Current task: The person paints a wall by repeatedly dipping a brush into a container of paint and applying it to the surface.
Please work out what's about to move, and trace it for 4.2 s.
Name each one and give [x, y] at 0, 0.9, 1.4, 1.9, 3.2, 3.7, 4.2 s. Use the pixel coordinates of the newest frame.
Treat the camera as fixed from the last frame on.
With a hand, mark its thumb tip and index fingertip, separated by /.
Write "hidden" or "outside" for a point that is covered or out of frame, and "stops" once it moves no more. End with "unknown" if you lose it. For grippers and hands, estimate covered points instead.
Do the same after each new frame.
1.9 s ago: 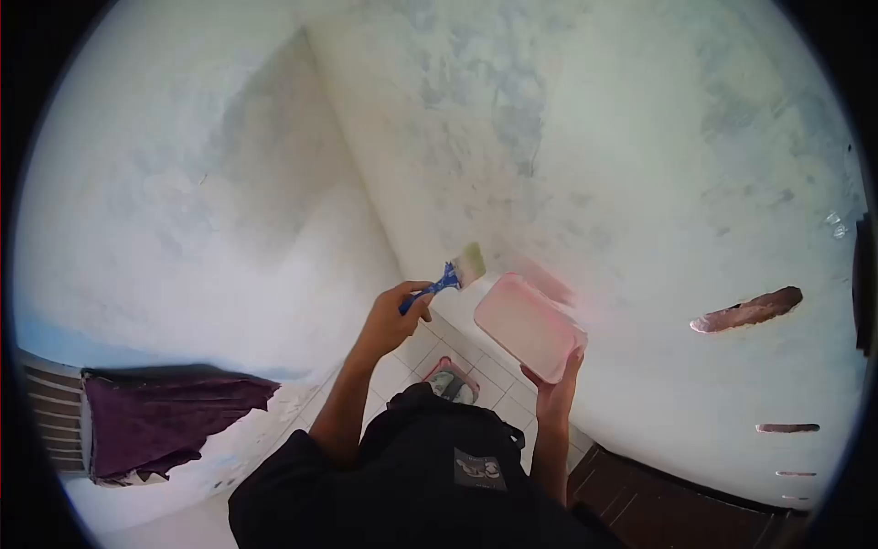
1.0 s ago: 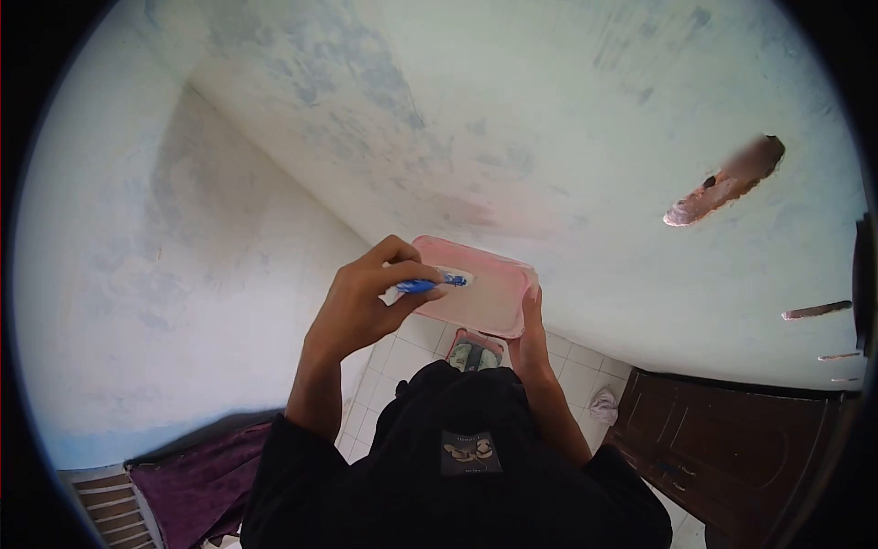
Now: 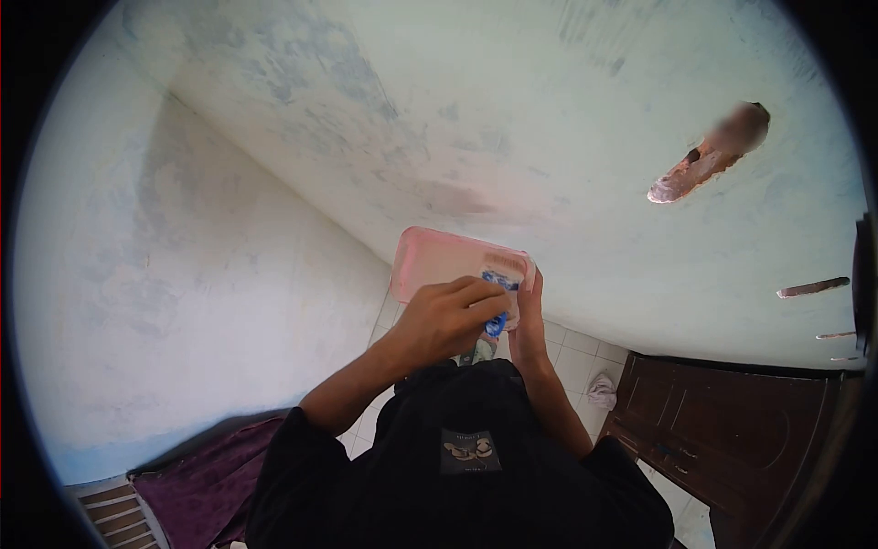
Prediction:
blue-handled paintbrush: [499, 295] [463, 288] [433, 266] [417, 254] outside hidden [394, 219]
pink plastic paint container: [460, 276] [476, 275] [474, 273] [470, 272] [454, 250] [472, 268] [486, 279]
left hand: [485, 314]/[505, 304] [457, 299]/[461, 285] [433, 277]/[434, 261] [408, 259]/[409, 249] outside unknown
right hand: [526, 280]/[519, 257] [538, 274]/[531, 252] [540, 274]/[527, 253] [536, 272]/[524, 252] [524, 253]/[511, 238] [535, 278]/[526, 260] [545, 291]/[538, 272]

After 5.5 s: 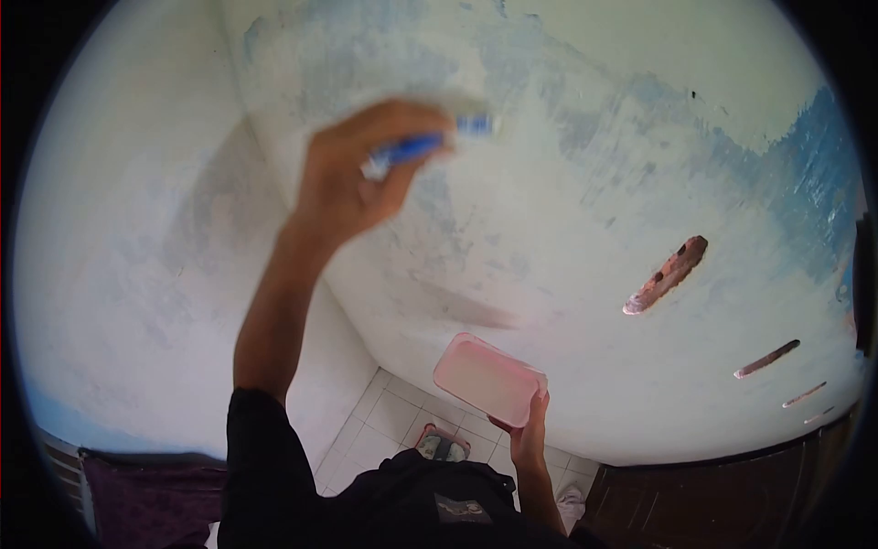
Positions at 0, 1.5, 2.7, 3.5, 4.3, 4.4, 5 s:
blue-handled paintbrush: [442, 136] [470, 283] [446, 338] [443, 351] [449, 355] [453, 354] [481, 276]
pink plastic paint container: [490, 380] [525, 390] [518, 380] [520, 379] [523, 382] stops
left hand: [434, 148]/[444, 126] [463, 318]/[475, 315] [434, 360]/[447, 351] [430, 377]/[446, 367] [442, 376]/[455, 367] [441, 374]/[457, 362] [473, 316]/[485, 311]
right hand: [541, 392]/[530, 379] [574, 402]/[564, 389] [568, 397]/[552, 382] [568, 399]/[554, 384] [569, 406]/[555, 389] [569, 407]/[556, 391] [569, 413]/[556, 395]

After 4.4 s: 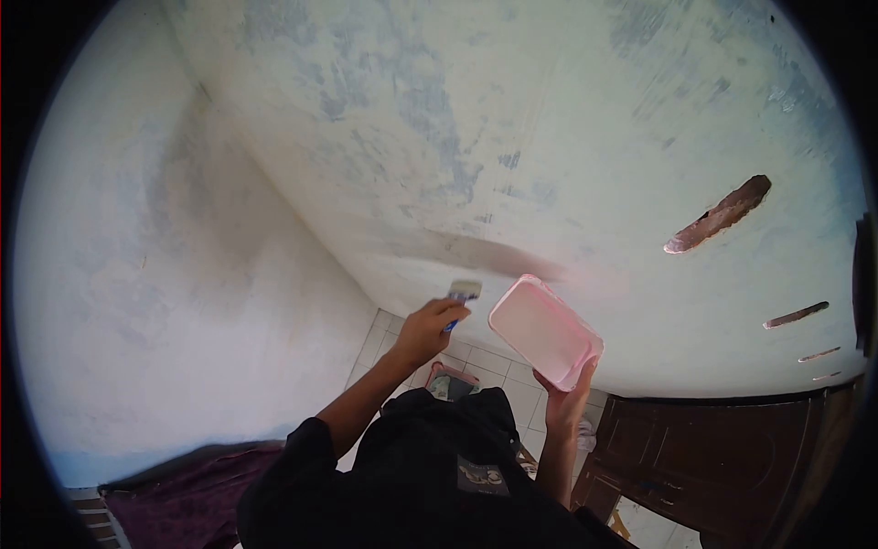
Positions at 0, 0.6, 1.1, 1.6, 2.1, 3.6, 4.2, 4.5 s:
blue-handled paintbrush: [460, 302] [494, 210] [445, 261] [441, 241] [414, 282] [452, 282] [406, 175] [445, 268]
pink plastic paint container: [545, 332] [546, 336] [545, 334] [534, 336] [512, 331] [498, 318] [530, 332] [539, 332]
left hand: [448, 326]/[465, 311] [487, 262]/[504, 255] [429, 283]/[449, 267] [436, 281]/[448, 274] [400, 299]/[399, 288] [449, 300]/[450, 288] [419, 231]/[424, 230] [441, 301]/[450, 294]
right hand: [598, 358]/[579, 338] [598, 365]/[580, 343] [598, 362]/[580, 341] [588, 361]/[569, 340] [569, 349]/[546, 329] [557, 331]/[537, 311] [582, 356]/[561, 336] [589, 356]/[569, 338]

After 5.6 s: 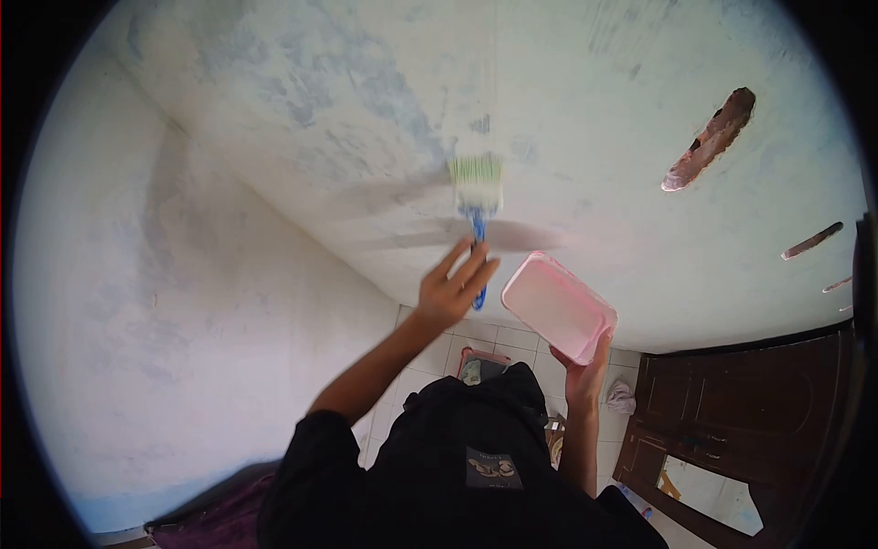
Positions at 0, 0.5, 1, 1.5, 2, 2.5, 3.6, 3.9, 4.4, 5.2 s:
blue-handled paintbrush: [479, 226] [467, 230] [435, 236] [349, 201] [400, 271] [291, 190] [345, 238] [370, 281] [463, 287] [567, 267]
pink plastic paint container: [557, 307] [566, 301] [556, 298] [543, 291] [535, 295] [523, 295] [514, 294] [508, 293] [506, 299] [563, 297]
left hand: [477, 269]/[491, 258] [450, 257]/[477, 238] [435, 274]/[445, 269] [341, 237]/[352, 222] [396, 298]/[406, 289] [302, 227]/[303, 218] [352, 268]/[357, 259] [368, 293]/[367, 284] [447, 289]/[448, 278] [558, 275]/[569, 264]
right hand: [612, 330]/[592, 311] [619, 322]/[599, 305] [611, 316]/[590, 300] [599, 306]/[579, 291] [593, 309]/[572, 293] [583, 305]/[562, 290] [575, 301]/[556, 287] [569, 298]/[547, 284] [568, 297]/[549, 285] [618, 306]/[603, 291]

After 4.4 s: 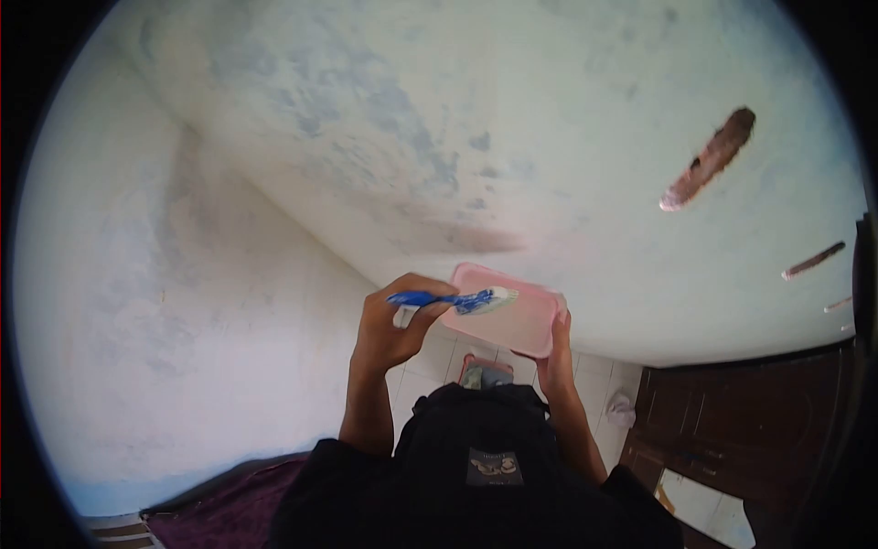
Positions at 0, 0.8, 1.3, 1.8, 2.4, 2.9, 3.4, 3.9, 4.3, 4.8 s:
blue-handled paintbrush: [456, 299] [561, 282] [569, 292] [562, 297] outside outside [495, 259] outside [505, 248] outside
pink plastic paint container: [503, 310] [560, 310] [568, 314] [563, 300] [554, 298] [564, 303] [592, 307] [575, 311] [587, 316] [582, 316]
left hand: [440, 300]/[441, 290] [552, 290]/[563, 279] [565, 286]/[568, 279] [554, 320]/[566, 309] outside [543, 74]/[577, 55] [474, 288]/[500, 279] [452, 69]/[493, 52] [479, 265]/[502, 258] [536, 74]/[578, 58]
right hand: [564, 311]/[547, 297] [615, 321]/[601, 305] [624, 325]/[609, 309] [620, 312]/[604, 299] [610, 313]/[599, 294] [617, 324]/[606, 306] [641, 331]/[629, 315] [626, 333]/[614, 315] [643, 339]/[624, 319] [638, 337]/[618, 317]

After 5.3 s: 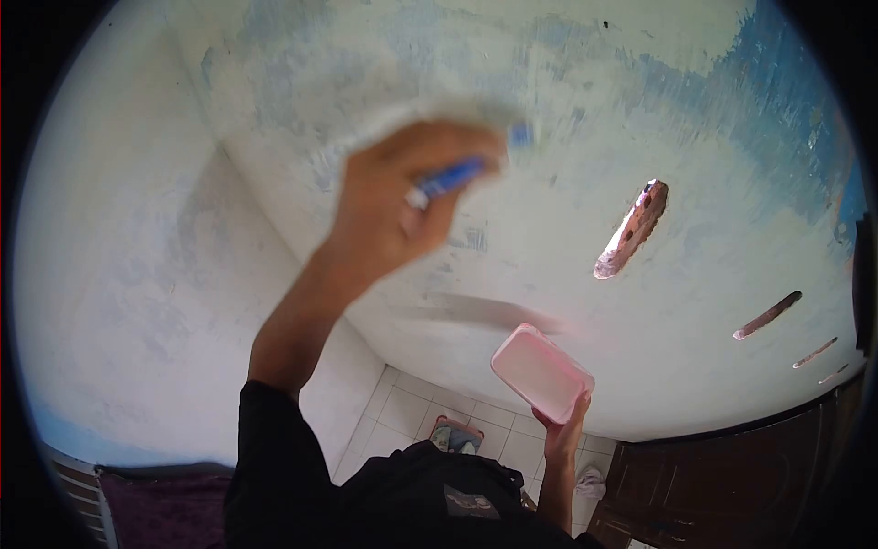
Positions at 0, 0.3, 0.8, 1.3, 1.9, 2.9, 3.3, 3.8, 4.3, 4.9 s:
blue-handled paintbrush: [487, 156] [510, 211] [453, 167] [486, 335] [451, 117] [456, 334] [474, 353] [485, 355] [481, 355] [474, 349]
pink plastic paint container: [542, 373] [539, 374] [546, 372] [537, 371] [531, 367] [499, 367] [488, 367] [490, 366] [496, 357] [499, 351]
left hand: [465, 172]/[494, 150] [504, 269]/[509, 268] [441, 185]/[464, 171] [477, 355]/[493, 354] [458, 154]/[475, 141] [450, 340]/[451, 334] [471, 354]/[475, 349] [484, 361]/[483, 352] [478, 366]/[483, 352] [471, 363]/[477, 350]
right hand: [587, 392]/[576, 378] [588, 397]/[573, 380] [593, 391]/[581, 376] [582, 391]/[571, 377] [582, 387]/[565, 370] [547, 378]/[538, 364] [539, 374]/[528, 360] [541, 371]/[530, 357] [548, 364]/[532, 354] [551, 363]/[537, 351]

